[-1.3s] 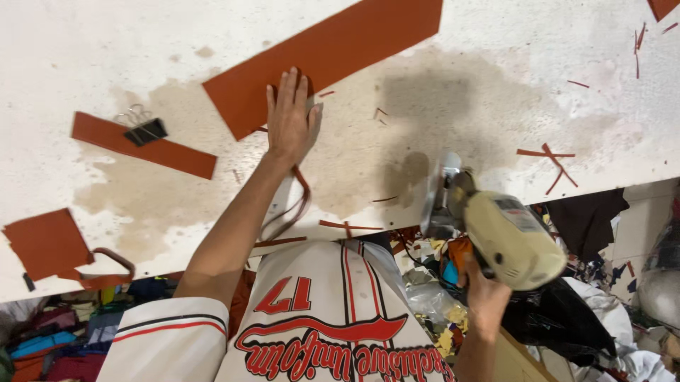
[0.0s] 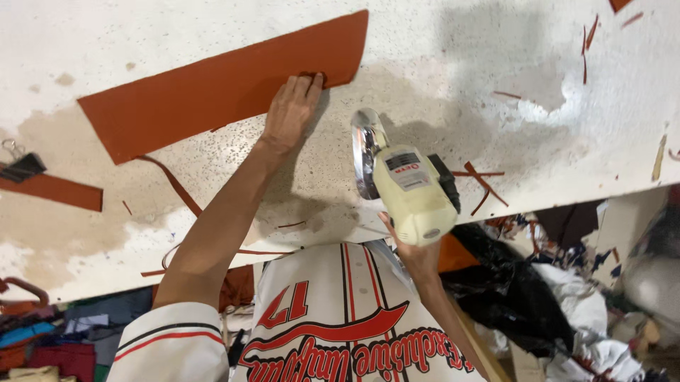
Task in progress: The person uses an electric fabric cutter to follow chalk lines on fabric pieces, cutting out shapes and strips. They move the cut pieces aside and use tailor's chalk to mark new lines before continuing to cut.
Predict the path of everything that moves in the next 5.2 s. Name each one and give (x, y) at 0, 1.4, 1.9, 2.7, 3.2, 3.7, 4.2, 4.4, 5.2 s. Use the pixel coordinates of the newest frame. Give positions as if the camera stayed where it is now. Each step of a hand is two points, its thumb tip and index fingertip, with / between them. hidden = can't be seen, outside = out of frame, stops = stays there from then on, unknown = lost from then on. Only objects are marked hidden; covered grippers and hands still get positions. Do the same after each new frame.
cream electric fabric cutter: (409, 191) (327, 165) (332, 145) (360, 151) (380, 148) (391, 127) (426, 103) (450, 81) (442, 45)
long rust fabric collar piece: (223, 90) (230, 77) (224, 76) (225, 80) (225, 80) (222, 80) (217, 87) (220, 89) (218, 97)
left hand: (296, 101)/(314, 74) (317, 89)/(339, 66) (316, 89)/(339, 66) (311, 84)/(337, 67) (318, 89)/(338, 67) (319, 87)/(336, 67) (320, 92)/(324, 51) (318, 112)/(297, 78) (322, 125)/(294, 98)
right hand: (387, 219)/(392, 207) (261, 165)/(274, 162) (265, 140)/(273, 150) (304, 152)/(316, 158) (327, 156)/(333, 167) (342, 145)/(350, 159) (402, 137)/(410, 110) (443, 105)/(445, 74) (442, 62)/(437, 29)

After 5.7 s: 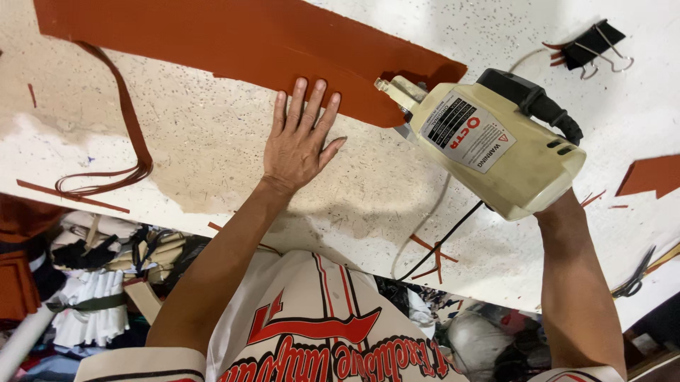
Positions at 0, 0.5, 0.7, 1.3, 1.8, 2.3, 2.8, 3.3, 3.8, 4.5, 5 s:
cream electric fabric cutter: (491, 143) (465, 118) (454, 106) (393, 72) (341, 40) (288, 11) outside outside outside outside (677, 305)
long rust fabric collar piece: (250, 40) (251, 42) (241, 37) (200, 29) (173, 27) (171, 37) (175, 48) (186, 59) (203, 43) (231, 46) (219, 79)
left hand: (345, 140)/(338, 95) (270, 94)/(228, 57) (220, 68)/(155, 42) (198, 60)/(145, 32) (183, 58)/(123, 27) (174, 56)/(99, 29) (182, 55)/(91, 29) (178, 57)/(105, 30) (214, 92)/(158, 54) (365, 134)/(380, 107) (328, 185)/(342, 178)
right hand: (477, 155)/(494, 122) (451, 130)/(468, 92) (438, 120)/(454, 81) (376, 87)/(386, 41) (334, 70)/(341, 21) (287, 57)/(290, 3) (245, 28)/outside (205, 7)/outside outside outside (585, 313)/(608, 308)

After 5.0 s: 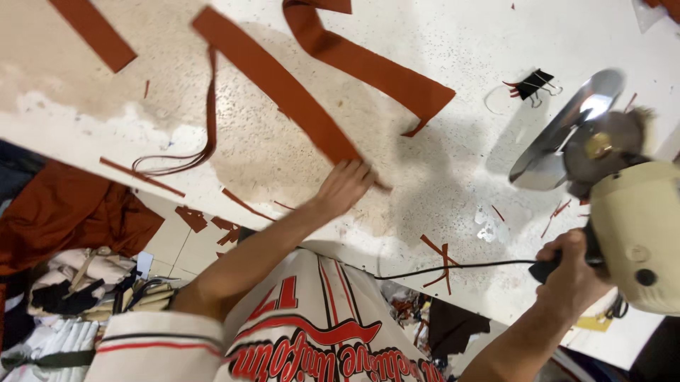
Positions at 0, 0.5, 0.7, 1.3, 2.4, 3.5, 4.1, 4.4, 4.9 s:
cream electric fabric cutter: (627, 207) (453, 198) (400, 191) (343, 187) (338, 155) (353, 116) (356, 102) (354, 98) (333, 91)
long rust fabric collar piece: (285, 90) (224, 141) (183, 132) (153, 131) (150, 133) stops
left hand: (355, 179)/(367, 172) (120, 220)/(143, 204) (83, 159)/(101, 141) (270, 147)/(265, 116) (273, 149)/(271, 120) (274, 150)/(271, 120) (275, 150)/(272, 120) stops
right hand: (571, 231)/(586, 230) (421, 229)/(429, 227) (375, 224)/(387, 221) (322, 217)/(332, 205) (314, 185)/(327, 175) (353, 147)/(354, 114) (357, 130)/(353, 90) (357, 126)/(351, 83) (351, 128)/(338, 78)

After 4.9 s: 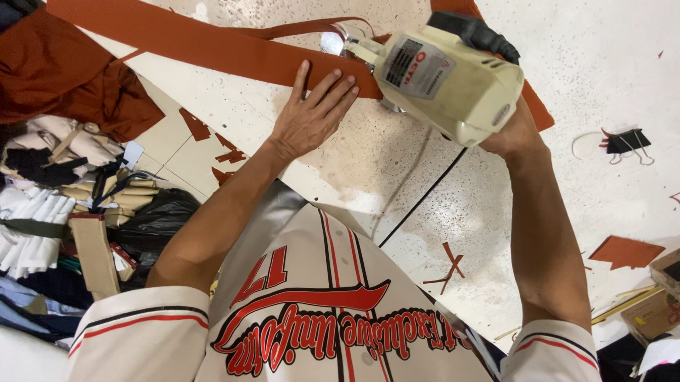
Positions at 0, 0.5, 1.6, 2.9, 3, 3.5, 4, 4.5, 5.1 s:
cream electric fabric cutter: (446, 80) (481, 96) (476, 93) (548, 312) (549, 310) (540, 297) (540, 297) hidden hidden
long rust fabric collar piece: (215, 48) (214, 44) (222, 47) (400, 154) (394, 143) (388, 134) (373, 167) outside outside
curved rust fabric offcut: (459, 8) (459, 8) (459, 8) (459, 8) (459, 8) (459, 8) (459, 8) (290, 124) hidden
left hand: (341, 114)/(355, 88) (342, 126)/(343, 89) (335, 111)/(338, 78) (424, 196)/(412, 186) (406, 146)/(391, 122) (390, 119)/(386, 87) (339, 182)/(346, 168) outside outside
right hand: (447, 130)/(459, 67) (468, 124)/(479, 91) (472, 132)/(483, 102) (547, 312)/(534, 312) (546, 312)/(534, 312) (526, 338)/(528, 349) (452, 38)/(515, 14) (195, 177)/(209, 122) (75, 29)/outside

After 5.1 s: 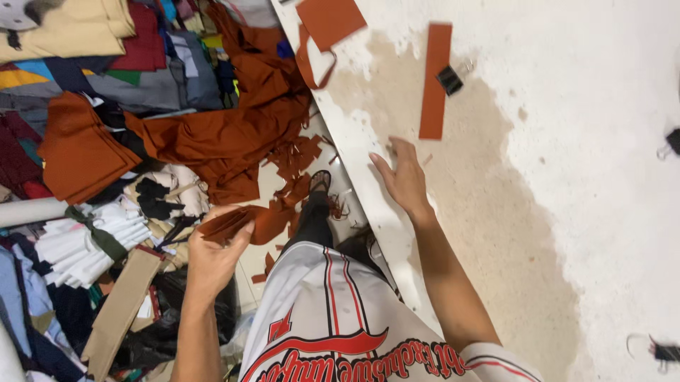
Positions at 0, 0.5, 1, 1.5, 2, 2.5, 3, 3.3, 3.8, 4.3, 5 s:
long rust fabric collar piece: (246, 224) (230, 89) outside outside stops
narrow straight rust fabric strip: (435, 82) (435, 82) (435, 82) (435, 82) (416, 78) (402, 77) (377, 44) (367, 22) (359, 22) (325, 7) (318, 14)
black binder clip: (449, 80) (449, 80) (449, 80) (451, 76) (433, 68) (418, 56) (448, 76) (456, 83) stops
square rust fabric scrap with tail: (330, 20) (319, 11) hidden hidden hidden hidden hidden hidden hidden hidden hidden
left hand: (251, 226)/(247, 212) (223, 68)/(224, 59) outside outside (414, 41)/(415, 24) (395, 35)/(399, 24) (361, 1)/outside outside outside outside outside
right hand: (373, 154)/(393, 135) (296, 35)/outside (330, 50)/(345, 37) (449, 62)/(468, 70) (429, 52)/(452, 48) (408, 47)/(427, 43) (446, 59)/(473, 69) (460, 66)/(477, 68) (378, 52)/(389, 50) (351, 49)/(354, 36) (335, 56)/(338, 47)

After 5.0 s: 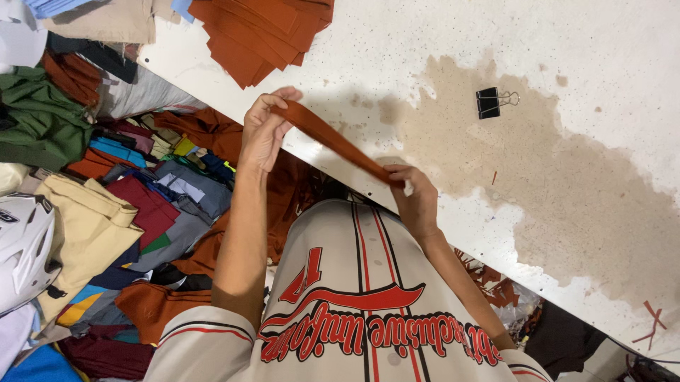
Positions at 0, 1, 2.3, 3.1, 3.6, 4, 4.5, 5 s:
narrow straight rust fabric strip: (338, 143) (395, 181) (458, 332) hidden hidden hidden hidden hidden
black binder clip: (489, 103) (489, 103) (489, 103) (489, 103) (497, 106) (551, 116) (642, 170) hidden
left hand: (287, 117)/(284, 111) (289, 82)/(271, 53) (315, 55)/(288, 18) (471, 154)/(458, 124) (486, 106)/(473, 70) (524, 105)/(505, 68) (626, 238)/(627, 204) (653, 247)/(649, 217)
right hand: (389, 181)/(393, 178) (436, 203)/(433, 203) (476, 346)/(471, 348) (487, 365)/(479, 356) (488, 343)/(481, 338) (560, 345)/(558, 351) (657, 308)/(679, 323) outside

